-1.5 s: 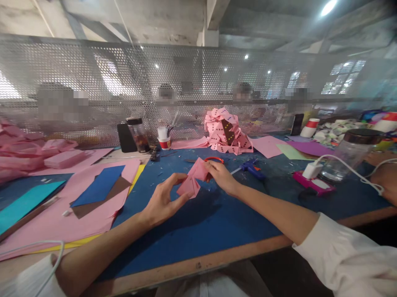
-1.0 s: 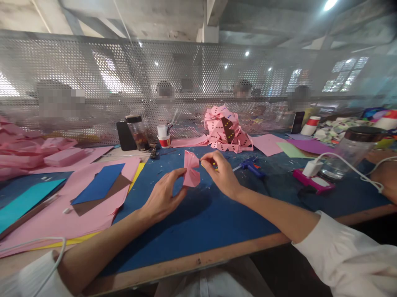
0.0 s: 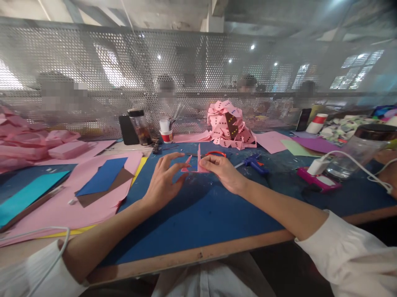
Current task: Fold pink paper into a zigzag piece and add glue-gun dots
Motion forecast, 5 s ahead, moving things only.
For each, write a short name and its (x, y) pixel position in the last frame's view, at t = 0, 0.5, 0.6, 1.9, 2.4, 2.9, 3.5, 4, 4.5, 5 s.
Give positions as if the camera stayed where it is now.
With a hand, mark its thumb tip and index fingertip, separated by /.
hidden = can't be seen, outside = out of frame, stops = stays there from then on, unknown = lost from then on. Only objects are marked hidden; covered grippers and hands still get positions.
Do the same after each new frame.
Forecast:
folded pink paper strip: (200, 167) (197, 168) (198, 166) (192, 171) (188, 173) (190, 175) (185, 173) (184, 172) (186, 166) (186, 166)
left hand: (186, 173)/(190, 167) (186, 172)/(190, 171) (186, 170)/(187, 169) (182, 166)/(183, 171) (182, 167)/(183, 165) (192, 177)/(190, 175) (191, 175)/(191, 175) (191, 175)/(192, 177) (191, 177)/(192, 179) (192, 178)/(193, 180)
right hand: (201, 162)/(201, 165) (210, 152)/(209, 159) (212, 150)/(210, 156) (208, 158)/(208, 157) (202, 166)/(201, 164) (197, 171)/(197, 171) (196, 171)/(196, 172) (196, 174)/(197, 175) (195, 175)/(196, 176) (193, 175)/(196, 180)

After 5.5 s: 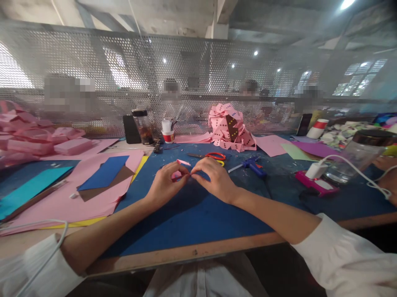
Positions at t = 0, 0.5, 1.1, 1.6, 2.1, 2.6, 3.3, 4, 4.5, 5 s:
folded pink paper strip: (179, 172) (181, 173) (181, 173) (183, 163) (183, 162) (183, 162) stops
right hand: (195, 175)/(193, 174) (194, 177)/(194, 176) (195, 178)/(196, 177) (195, 179)/(195, 179) (196, 180)/(195, 179) (196, 179)/(195, 179) (194, 179)/(195, 180) (195, 175)/(199, 179) stops

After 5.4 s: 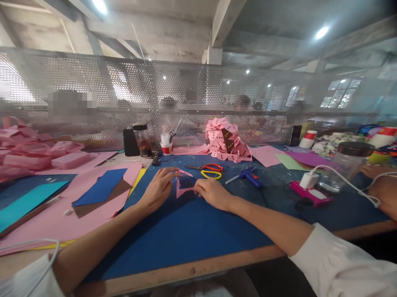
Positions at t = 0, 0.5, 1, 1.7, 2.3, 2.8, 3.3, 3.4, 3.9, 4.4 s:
folded pink paper strip: (179, 191) (180, 189) (182, 190) (188, 190) (205, 211) (204, 214) (206, 220) (205, 221) (201, 224) (198, 225)
left hand: (171, 180)/(183, 177) (173, 179)/(180, 181) (174, 180)/(180, 181) (177, 181)/(183, 182) (188, 200)/(198, 201) (188, 200)/(199, 201) (190, 191)/(191, 188) (190, 191)/(190, 190) (190, 191)/(189, 193) (190, 192)/(189, 195)
right hand: (194, 187)/(196, 193) (194, 183)/(199, 190) (197, 179)/(201, 187) (202, 171)/(202, 184) (199, 173)/(196, 174) (195, 186)/(194, 182) (194, 187)/(194, 186) (192, 188)/(193, 187) (192, 189)/(192, 188) (194, 191)/(194, 191)

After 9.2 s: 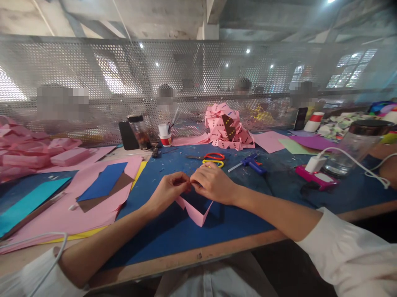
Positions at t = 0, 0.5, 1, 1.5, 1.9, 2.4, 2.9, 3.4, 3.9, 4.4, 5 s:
folded pink paper strip: (194, 214) (193, 215) (194, 215) (193, 216) (193, 216) (192, 216) (187, 219) (187, 220) (185, 220) (184, 217) (183, 215)

